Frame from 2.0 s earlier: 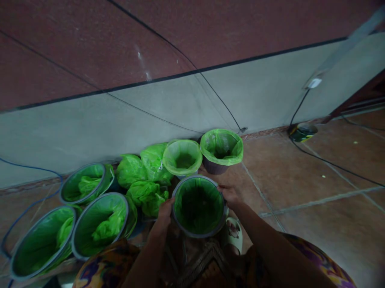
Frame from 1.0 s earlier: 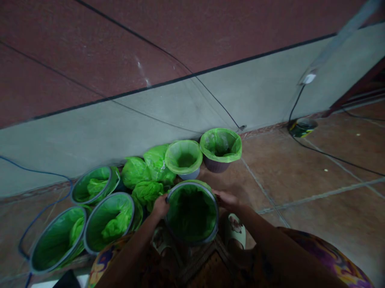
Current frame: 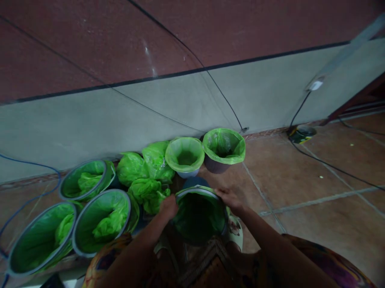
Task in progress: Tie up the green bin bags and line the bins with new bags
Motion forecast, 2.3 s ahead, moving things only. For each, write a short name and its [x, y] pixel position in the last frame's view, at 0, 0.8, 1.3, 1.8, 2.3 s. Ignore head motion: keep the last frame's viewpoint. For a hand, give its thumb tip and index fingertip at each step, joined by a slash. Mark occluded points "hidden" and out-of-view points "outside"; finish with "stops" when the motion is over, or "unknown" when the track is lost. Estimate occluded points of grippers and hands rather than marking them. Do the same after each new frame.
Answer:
dark blue bin lined with a green bag: [199, 210] [205, 214] [207, 216] [207, 216] [202, 218]
grey plastic bin rim ring: [199, 214] [205, 221] [209, 222] [208, 220] [203, 223]
left hand: [176, 204]/[175, 202] [182, 207]/[182, 204] [185, 208]/[183, 207] [186, 211]/[185, 206] [188, 204]/[193, 200]

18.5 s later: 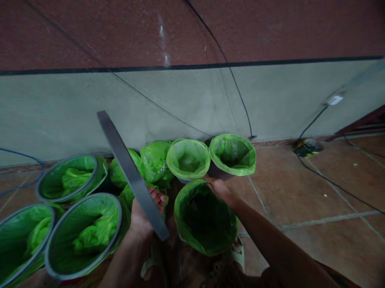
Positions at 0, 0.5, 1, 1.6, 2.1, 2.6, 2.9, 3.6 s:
grey plastic bin rim ring: [133, 174] [155, 171] [183, 163] [201, 157] stops
right hand: [206, 184]/[202, 181] [205, 178]/[202, 178] [208, 182]/[206, 179] [207, 182]/[203, 182] [212, 187]/[207, 185] [221, 193]/[218, 193] [232, 202]/[231, 196] [219, 192]/[215, 190]

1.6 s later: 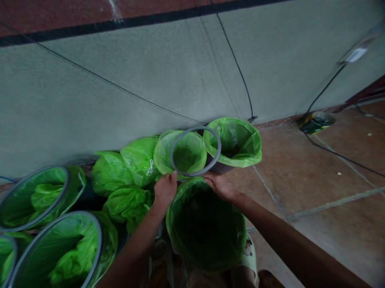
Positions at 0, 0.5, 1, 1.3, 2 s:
dark blue bin lined with a green bag: [206, 223] [207, 224] [208, 227] [212, 232] [210, 228]
left hand: [178, 175]/[176, 184] [183, 196]/[179, 195] [186, 196]/[184, 197] [196, 196]/[191, 180] [187, 196]/[188, 185]
right hand: [204, 181]/[199, 180] [210, 185]/[204, 184] [222, 191]/[219, 191] [237, 202]/[235, 193] [220, 191]/[215, 188]

